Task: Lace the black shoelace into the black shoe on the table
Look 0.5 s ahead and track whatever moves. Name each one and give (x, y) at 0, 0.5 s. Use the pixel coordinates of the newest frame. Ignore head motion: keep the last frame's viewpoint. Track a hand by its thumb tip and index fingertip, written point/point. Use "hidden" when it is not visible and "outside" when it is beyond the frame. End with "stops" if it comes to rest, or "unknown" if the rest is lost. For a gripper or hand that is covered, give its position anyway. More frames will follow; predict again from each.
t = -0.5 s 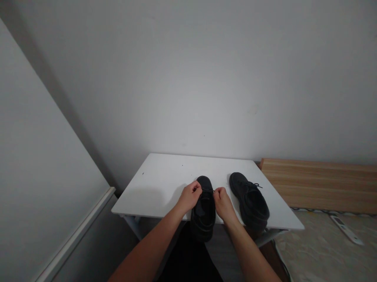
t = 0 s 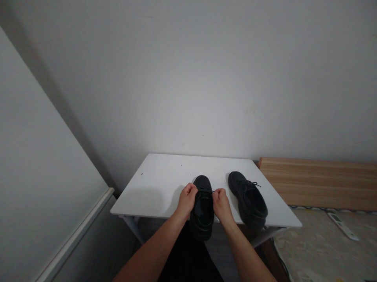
left hand: (197, 188)/(197, 191) (181, 201)/(178, 193)
right hand: (216, 190)/(216, 192) (214, 233)/(209, 223)

